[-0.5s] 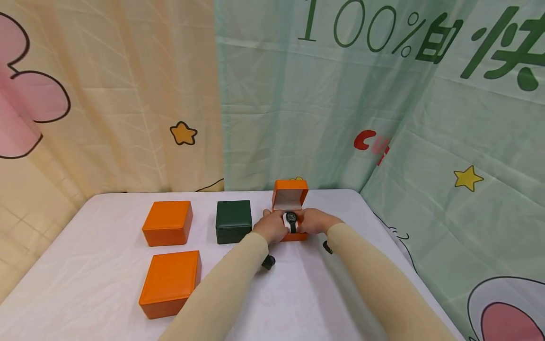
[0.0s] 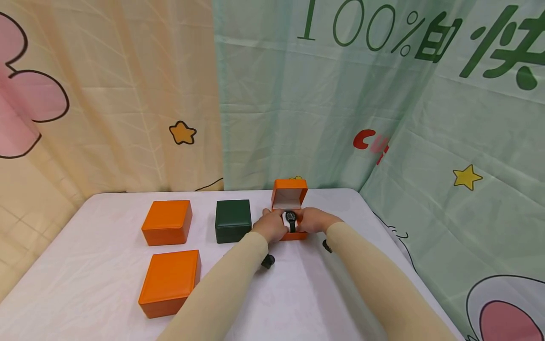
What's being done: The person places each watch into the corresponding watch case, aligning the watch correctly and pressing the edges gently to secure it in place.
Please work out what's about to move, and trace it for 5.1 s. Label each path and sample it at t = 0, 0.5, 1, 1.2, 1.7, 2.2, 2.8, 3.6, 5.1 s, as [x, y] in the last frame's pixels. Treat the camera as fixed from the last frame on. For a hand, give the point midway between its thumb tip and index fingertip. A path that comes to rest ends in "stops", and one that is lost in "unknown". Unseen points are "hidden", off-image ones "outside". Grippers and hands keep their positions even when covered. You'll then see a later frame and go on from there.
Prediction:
left hand: [285, 222] [285, 223] [288, 224] [287, 224] [285, 222] [285, 222] [284, 222] [284, 223] [280, 190]
right hand: [292, 222] [292, 222] [291, 221] [292, 221] [292, 221] [291, 222] [290, 222] [292, 222] [300, 188]

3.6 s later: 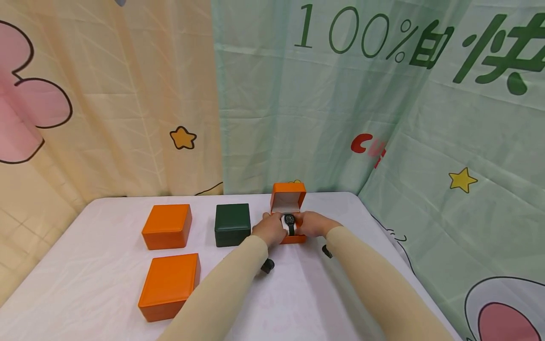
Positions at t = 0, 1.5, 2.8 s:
left hand: [283, 226] [279, 194] [282, 221]
right hand: [291, 226] [299, 191] [303, 222]

